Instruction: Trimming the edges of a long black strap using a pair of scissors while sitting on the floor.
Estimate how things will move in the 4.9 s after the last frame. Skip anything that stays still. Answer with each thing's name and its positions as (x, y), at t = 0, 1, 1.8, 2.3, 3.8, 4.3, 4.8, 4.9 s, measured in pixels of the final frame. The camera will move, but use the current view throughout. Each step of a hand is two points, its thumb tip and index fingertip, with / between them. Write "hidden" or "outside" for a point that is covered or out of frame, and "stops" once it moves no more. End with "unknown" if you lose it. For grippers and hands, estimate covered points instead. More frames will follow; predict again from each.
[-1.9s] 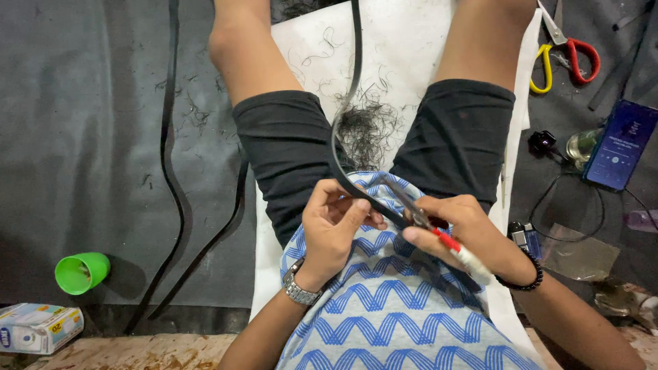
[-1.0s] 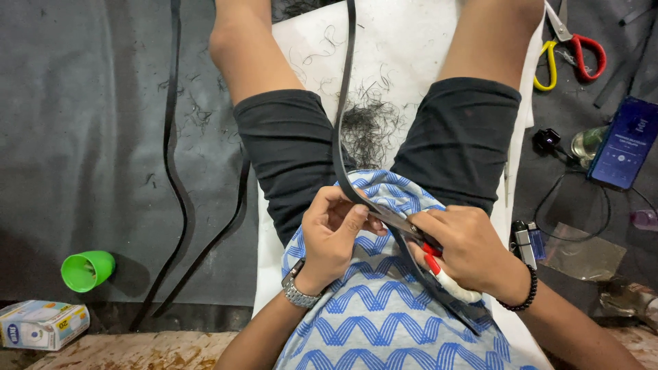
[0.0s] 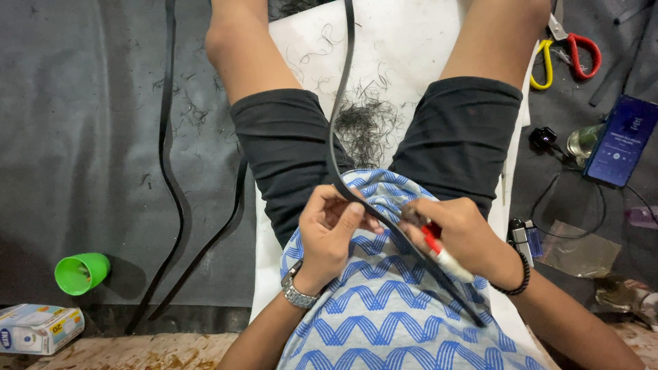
long black strap: (331, 144) (319, 145) (333, 150) (335, 155) (337, 159) (325, 158) (332, 162) (333, 164)
left hand: (357, 201)/(356, 198) (351, 203)/(352, 198) (363, 211)/(363, 208) (369, 215)/(367, 214) (348, 198)/(352, 194) (359, 201)/(359, 202) (362, 209)/(366, 206) (361, 209)/(365, 207)
right hand: (407, 225)/(409, 219) (411, 249)/(413, 232) (408, 239)/(407, 228) (406, 242)/(405, 232) (403, 243)/(405, 241) (406, 242)/(408, 224) (410, 237)/(410, 224) (412, 235)/(410, 228)

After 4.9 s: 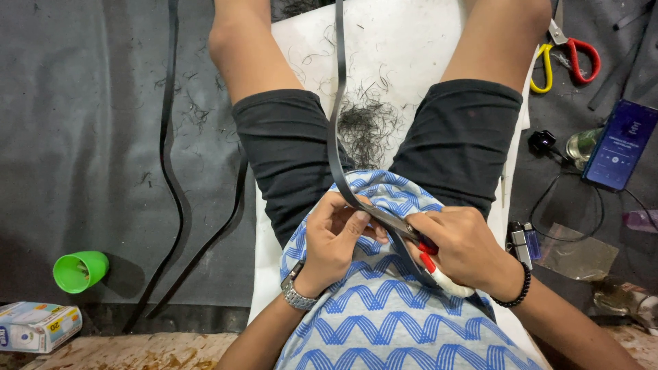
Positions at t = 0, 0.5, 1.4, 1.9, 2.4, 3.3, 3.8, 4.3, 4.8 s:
long black strap: (335, 164) (344, 166) (331, 167) (334, 169) (334, 172) (335, 176) (342, 178) (322, 172) (337, 181)
scissors with red and white handles: (419, 243) (429, 245) (420, 243) (417, 241) (430, 248) (419, 244) (432, 238) (453, 234) (415, 239)
left hand: (363, 209)/(366, 207) (368, 208)/(368, 201) (360, 204)/(359, 206) (362, 209)/(363, 208) (339, 190)/(341, 185) (362, 207)/(361, 210) (367, 210)/(367, 209) (328, 182)/(332, 173) (354, 198)/(357, 197)
right hand: (413, 236)/(411, 229) (404, 237)/(406, 234) (416, 239)/(412, 232) (410, 242)/(407, 231) (405, 244)/(407, 241) (407, 242)/(405, 227) (403, 238)/(404, 231) (435, 236)/(432, 233) (406, 238)/(408, 227)

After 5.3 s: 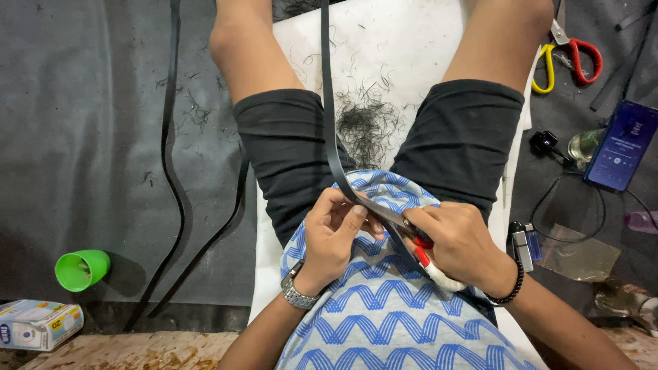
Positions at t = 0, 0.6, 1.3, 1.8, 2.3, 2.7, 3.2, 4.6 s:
long black strap: (341, 183) (341, 186) (341, 189) (344, 193) (350, 193) (344, 190) (349, 199) (355, 199)
scissors with red and white handles: (414, 236) (423, 243) (421, 241) (418, 239) (427, 247) (426, 246) (418, 241) (416, 238)
left hand: (361, 204)/(364, 204) (337, 190)/(342, 181) (356, 200)/(356, 203) (362, 206)/(363, 207) (336, 189)/(340, 186) (342, 191)/(346, 191) (355, 204)/(358, 203) (355, 196)/(356, 198)
right hand: (409, 232)/(406, 222) (400, 240)/(401, 232) (412, 237)/(411, 227) (413, 236)/(409, 228) (403, 243)/(406, 236) (407, 247)/(414, 228) (411, 237)/(412, 229) (405, 233)/(406, 222)

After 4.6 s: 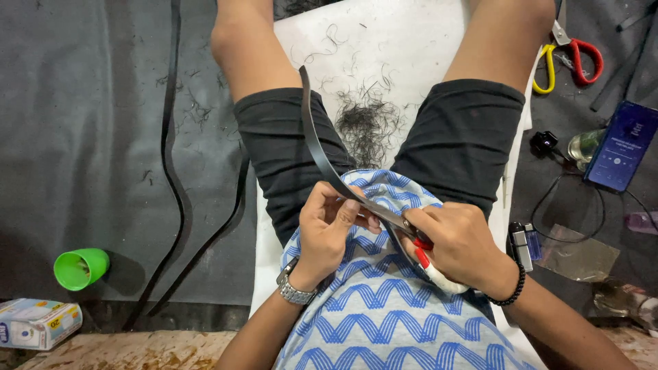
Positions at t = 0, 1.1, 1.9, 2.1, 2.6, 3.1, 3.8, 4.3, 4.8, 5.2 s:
long black strap: (355, 198) (359, 206) (364, 204) (367, 209) (376, 212) (363, 205) (377, 214) (383, 215) (370, 213) (387, 220)
scissors with red and white handles: (415, 237) (421, 249) (419, 238) (416, 234) (420, 239) (424, 241) (414, 232) (419, 237) (439, 223) (417, 234)
left hand: (355, 196)/(356, 198) (338, 189)/(342, 185) (353, 196)/(354, 199) (360, 204)/(362, 205) (366, 207)/(366, 204) (327, 181)/(331, 178) (364, 204)/(367, 202) (363, 204)/(365, 202) (309, 165)/(312, 163) (340, 182)/(343, 187)
right hand: (405, 233)/(406, 221) (397, 244)/(401, 236) (408, 233)/(412, 223) (404, 231)/(408, 221) (398, 236)/(400, 226) (409, 243)/(414, 224) (403, 230)/(405, 218) (396, 234)/(395, 226) (416, 219)/(417, 216) (405, 234)/(405, 219)

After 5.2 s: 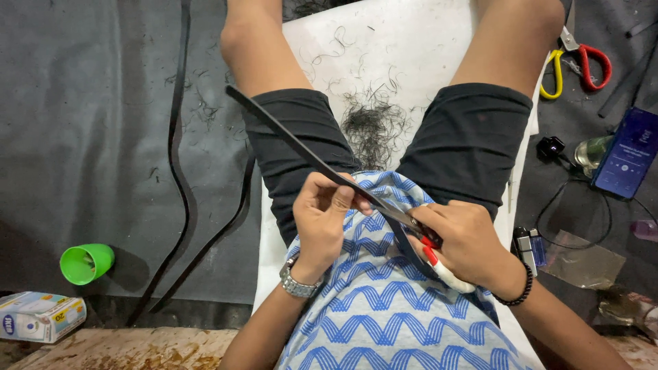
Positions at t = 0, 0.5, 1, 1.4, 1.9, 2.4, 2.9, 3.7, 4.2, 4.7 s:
long black strap: (394, 222) (401, 235) (407, 246) (400, 227) (405, 243) (419, 265) (432, 267) (431, 286) (432, 284) (440, 298)
scissors with red and white handles: (423, 236) (420, 235) (420, 233) (429, 238) (428, 238) (421, 235) (438, 231) (419, 237) (420, 238) (428, 235)
left hand: (348, 183)/(350, 187) (368, 200)/(366, 204) (382, 213)/(380, 216) (389, 214)/(383, 215) (332, 179)/(337, 180) (371, 202)/(375, 205) (386, 217)/(387, 216) (368, 200)/(373, 198) (372, 206)/(380, 204) (379, 212)/(384, 212)

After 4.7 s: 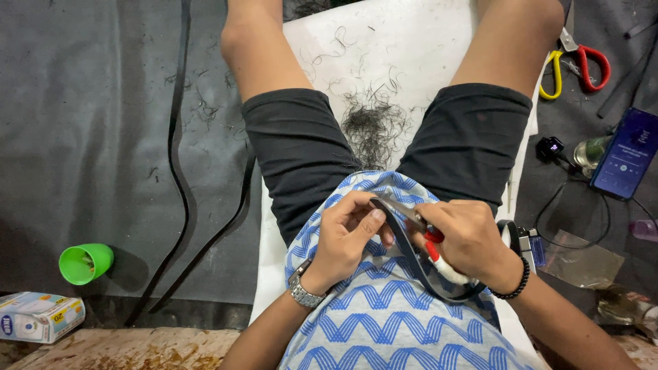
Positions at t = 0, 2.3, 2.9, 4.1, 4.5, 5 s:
scissors with red and white handles: (428, 232) (461, 183) stops
right hand: (418, 228)/(418, 211) (280, 262)/(278, 234) (279, 310)/(266, 282) (276, 294)/(262, 276) (282, 283)/(260, 254) (287, 280)/(263, 258)

